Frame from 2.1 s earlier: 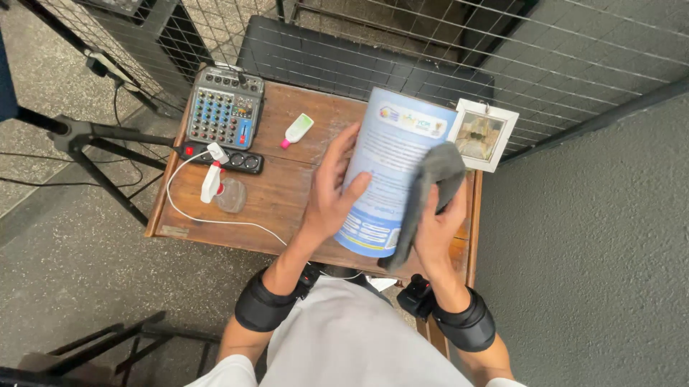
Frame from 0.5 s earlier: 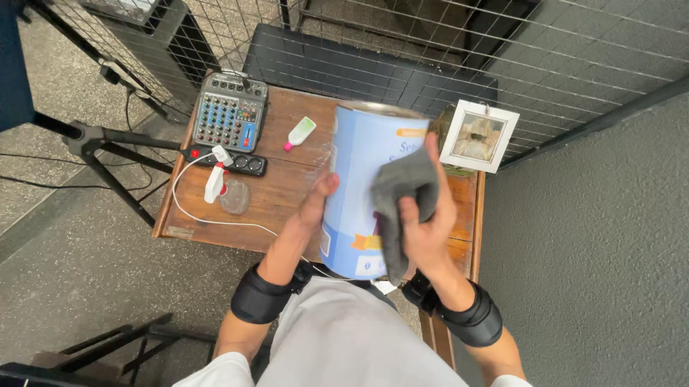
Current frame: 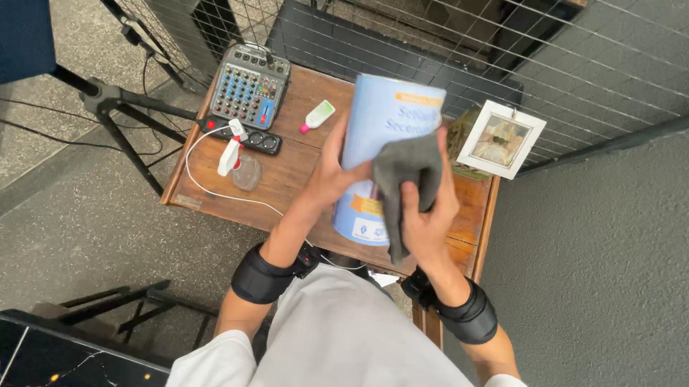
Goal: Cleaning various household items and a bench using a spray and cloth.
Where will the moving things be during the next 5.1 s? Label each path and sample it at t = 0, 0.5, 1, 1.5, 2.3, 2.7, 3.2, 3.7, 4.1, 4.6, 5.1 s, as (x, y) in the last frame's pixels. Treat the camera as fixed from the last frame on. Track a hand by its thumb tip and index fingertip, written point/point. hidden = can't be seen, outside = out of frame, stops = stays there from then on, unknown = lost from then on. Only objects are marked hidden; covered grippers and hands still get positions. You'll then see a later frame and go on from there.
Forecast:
large light-blue coin tin: (382, 156) (409, 185) (382, 130) (393, 95) (379, 97) stops
small red, white and green coin tin: hidden hidden (424, 116) (424, 116) (424, 116) (424, 116) (439, 161) (469, 196) (431, 190) (391, 154) (370, 137)
dark gray cloth: (406, 183) (456, 175) (396, 217) (427, 252) (435, 249) (460, 255) (527, 256) (473, 229) (496, 193) (414, 165) (397, 154)
left hand: (380, 174)/(360, 98) (389, 184)/(398, 154) (378, 127)/(379, 113) (387, 120)/(378, 74) (352, 144)/(341, 99) (415, 153)/(406, 112) (442, 166)/(423, 137) (469, 196)/(451, 170) (435, 182)/(411, 137) (393, 139)/(385, 114) (361, 114)/(369, 97)
right hand: (410, 181)/(442, 141) (457, 168)/(454, 160) (409, 203)/(411, 198) (438, 242)/(445, 240) (448, 239)/(454, 239) (475, 245)/(480, 244) (546, 257)/(544, 249) (462, 253)/(476, 219) (525, 195)/(518, 185) (400, 194)/(412, 165) (388, 176)/(405, 144)

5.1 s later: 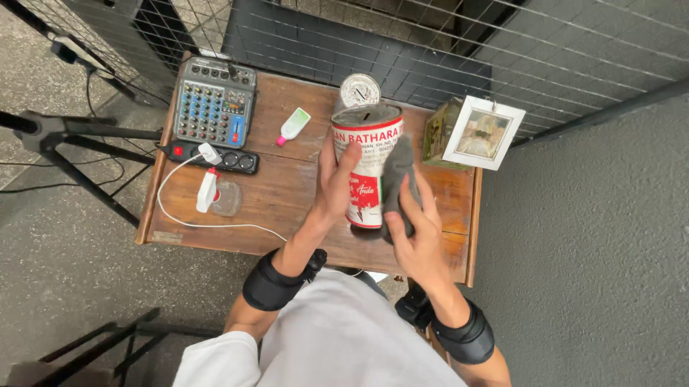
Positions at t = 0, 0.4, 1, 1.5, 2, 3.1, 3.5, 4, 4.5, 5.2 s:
small red, white and green coin tin: (366, 167) (371, 167) (410, 187) (456, 214) (511, 252) (519, 266) (493, 232) (444, 221) (387, 174) (372, 177)
dark gray cloth: (397, 183) (410, 204) (499, 207) (543, 243) (568, 262) (563, 241) (523, 242) (495, 199) (431, 195) (417, 207)
left hand: (354, 145)/(357, 121) (350, 145)/(365, 129) (388, 175)/(390, 150) (432, 199)/(434, 168) (526, 265)/(496, 205) (509, 271)/(487, 213) (497, 257)/(452, 187) (433, 224)/(406, 156) (373, 185)/(345, 127) (343, 180)/(335, 124)
right hand: (391, 208)/(404, 171) (411, 214)/(422, 177) (483, 202)/(539, 165) (531, 245)/(553, 222) (555, 297)/(565, 266) (577, 265)/(541, 224) (520, 261)/(518, 217) (503, 215)/(486, 179) (427, 206)/(432, 173) (413, 214)/(418, 181)

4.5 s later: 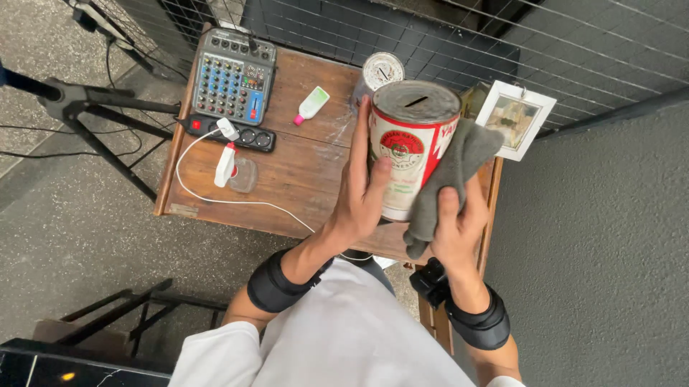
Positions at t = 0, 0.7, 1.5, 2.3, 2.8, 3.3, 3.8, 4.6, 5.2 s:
small red, white and green coin tin: (409, 153) (394, 155) (510, 223) (555, 254) (568, 249) (576, 258) (556, 239) (443, 141) (417, 102)
dark gray cloth: (452, 177) (437, 189) (572, 215) (587, 272) (593, 279) (594, 280) (555, 280) (477, 231) (478, 256)
left hand: (395, 163)/(368, 102) (364, 156)/(358, 98) (525, 272)/(468, 175) (550, 299)/(503, 213) (577, 298)/(533, 218) (591, 304)/(546, 216) (554, 263)/(525, 186) (445, 157)/(435, 115) (420, 122)/(408, 85)
right hand: (448, 189)/(454, 155) (433, 197)/(440, 162) (553, 234)/(561, 205) (582, 284)/(578, 248) (589, 289)/(590, 253) (590, 286)/(597, 255) (564, 261)/(562, 237) (497, 232)/(496, 223) (501, 258)/(500, 253)

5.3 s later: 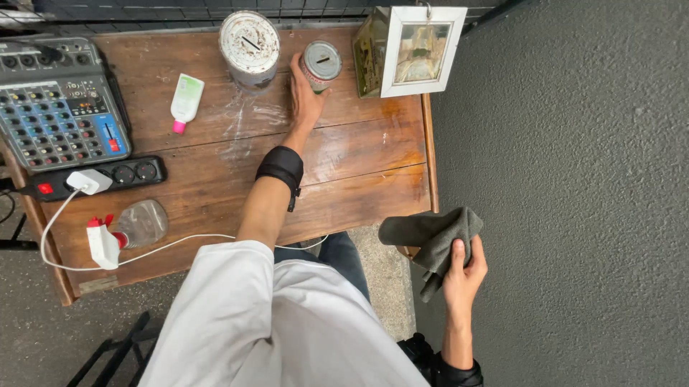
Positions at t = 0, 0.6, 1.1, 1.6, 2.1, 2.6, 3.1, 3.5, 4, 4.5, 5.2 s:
small red, white and green coin tin: (320, 67) (312, 84) (319, 66) (333, 71) stops
dark gray cloth: (436, 240) (462, 216) (509, 194) (511, 54) (453, 75) (460, 57) (427, 46) (437, 65) (434, 80) (441, 70) (448, 87)
left hand: (332, 89)/(301, 52) (330, 111)/(285, 82) (334, 87)/(296, 65) (428, 99)/(407, 37) (424, 101)/(397, 43) (427, 99)/(391, 41) (421, 101)/(393, 43) (425, 101)/(393, 43) stops
right hand: (459, 240)/(458, 231) (485, 213)/(484, 197) (528, 187)/(523, 176) (498, 72)/(506, 53) (442, 91)/(449, 72) (449, 77)/(455, 58) (432, 54)/(423, 47) (437, 75)/(427, 67) (437, 79)/(425, 77) (438, 62)/(422, 60) (457, 77)/(443, 78)

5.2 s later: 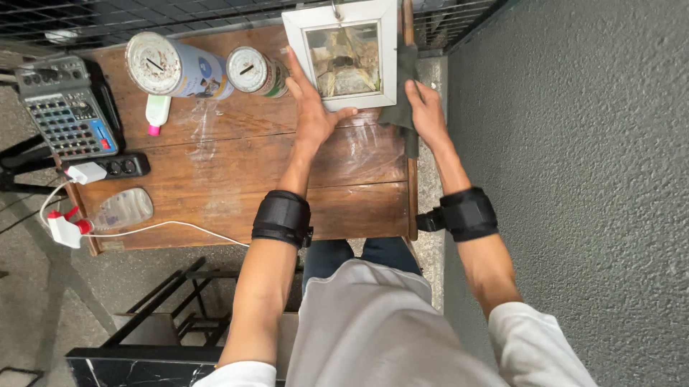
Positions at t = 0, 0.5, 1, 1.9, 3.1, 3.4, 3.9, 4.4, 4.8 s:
dark gray cloth: (403, 91) (379, 27) (384, 35) (380, 72) (360, 56) (363, 55) (352, 55) (347, 58) (362, 91)
left hand: (357, 114)/(282, 51) (358, 114)/(282, 51) (356, 112)/(283, 51) (357, 110)/(283, 54) (337, 91)/(288, 58) (338, 91)/(291, 60) (346, 97)/(288, 56) (349, 106)/(295, 58) (345, 109)/(292, 56)
right hand: (409, 80)/(403, 78) (368, 62)/(378, 39) (368, 64)/(380, 44) (368, 91)/(379, 78) (322, 86)/(325, 70) (325, 78)/(329, 60) (323, 69)/(322, 48) (326, 61)/(326, 41) (362, 82)/(371, 67)

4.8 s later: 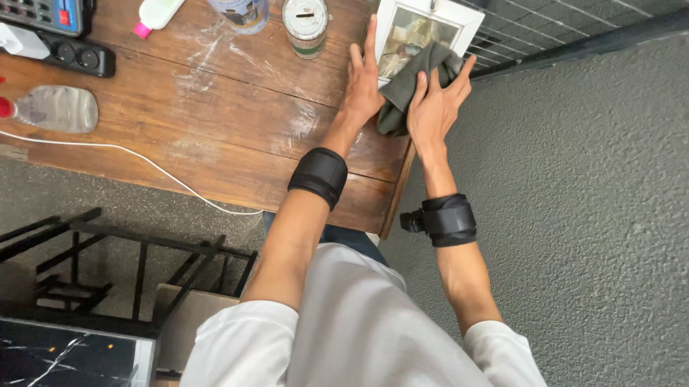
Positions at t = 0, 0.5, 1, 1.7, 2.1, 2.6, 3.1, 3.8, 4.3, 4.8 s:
dark gray cloth: (415, 84) (377, 140) (333, 100) (380, 21) (370, 55) (372, 49) (377, 42) (379, 114) (377, 110) (368, 116)
left hand: (380, 95)/(369, 23) (368, 115)/(352, 83) (329, 100)/(325, 74) (381, 35)/outside (371, 63)/(355, 11) (372, 46)/(371, 28) (372, 47)/(366, 25) (376, 103)/(384, 98) (384, 94)/(392, 94) (367, 106)/(374, 104)
right hand: (421, 75)/(430, 66) (402, 128)/(399, 133) (347, 119)/(344, 107) (384, 78)/(457, 72) (385, 85)/(458, 76) (375, 76)/(455, 76) (377, 80)/(457, 78) (379, 77)/(460, 77) (376, 80)/(459, 80) (371, 81)/(455, 84)

